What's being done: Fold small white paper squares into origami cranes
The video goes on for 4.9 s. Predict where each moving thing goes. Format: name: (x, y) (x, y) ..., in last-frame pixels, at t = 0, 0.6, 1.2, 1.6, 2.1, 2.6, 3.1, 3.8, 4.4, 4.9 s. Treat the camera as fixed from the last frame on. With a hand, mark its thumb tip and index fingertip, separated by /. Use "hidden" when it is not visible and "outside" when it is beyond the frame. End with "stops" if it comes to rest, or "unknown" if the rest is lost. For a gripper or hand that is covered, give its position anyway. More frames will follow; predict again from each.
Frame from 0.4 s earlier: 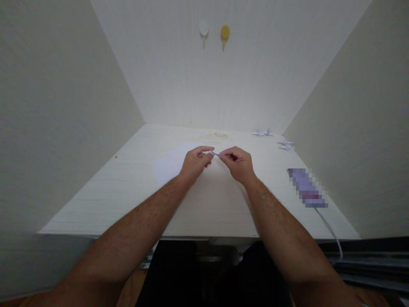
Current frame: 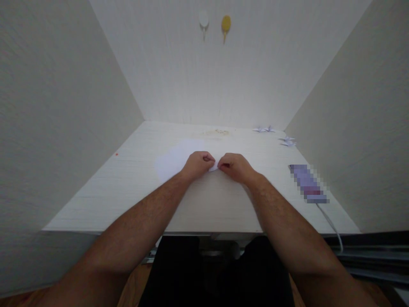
small folded white paper: (215, 167) (218, 176) (218, 177) (219, 175) (220, 175) (219, 174) (219, 173) (218, 175) (217, 175) (215, 180)
left hand: (215, 163)/(214, 163) (214, 175)/(216, 174) (213, 181)/(217, 176) (215, 181)/(217, 175) (215, 182)/(217, 176) (220, 179)/(217, 175) (219, 178)/(216, 174) (214, 172)/(218, 176) stops
right hand: (221, 166)/(218, 169) (221, 178)/(220, 181) (221, 176)/(221, 178) (223, 174)/(224, 175) (223, 174)/(223, 175) (222, 173)/(223, 175) (220, 174)/(222, 175) (221, 172)/(223, 174) (217, 176)/(223, 176) (206, 185)/(216, 177)

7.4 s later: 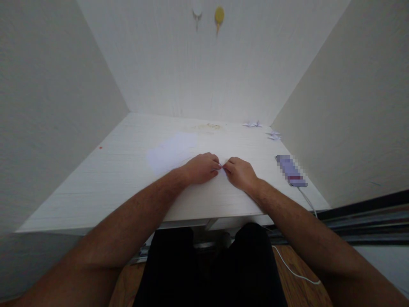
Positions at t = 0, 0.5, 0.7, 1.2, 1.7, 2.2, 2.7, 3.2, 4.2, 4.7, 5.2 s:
small folded white paper: (222, 168) (223, 169) (222, 170) (224, 171) (225, 169) (222, 167) (220, 166) (215, 147) (214, 152) stops
left hand: (216, 171)/(220, 171) (217, 171)/(218, 172) (217, 170)/(219, 171) (217, 171)/(220, 170) (216, 172)/(225, 171) (219, 166)/(214, 162) (216, 168)/(214, 165) (216, 149)/(211, 148) (218, 150)/(214, 152) (216, 148)/(215, 150) (214, 145)/(213, 147)
right hand: (225, 168)/(224, 170) (228, 171)/(223, 172) (229, 174)/(222, 172) (232, 177)/(228, 178) unknown

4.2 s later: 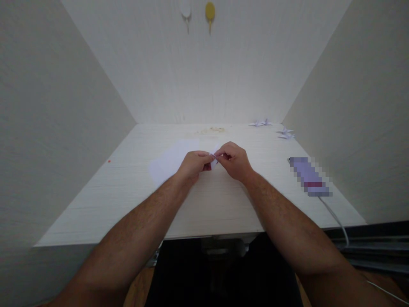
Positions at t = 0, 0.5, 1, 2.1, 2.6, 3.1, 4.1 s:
small folded white paper: (215, 159) (213, 160) (212, 158) (215, 154) (216, 152) (215, 150) (216, 154)
right hand: (218, 156)/(216, 157) (218, 156)/(213, 152) (217, 158)/(210, 155) (218, 155)/(222, 159) (217, 153)/(224, 150) (218, 156)/(215, 152) (220, 157)/(212, 153)

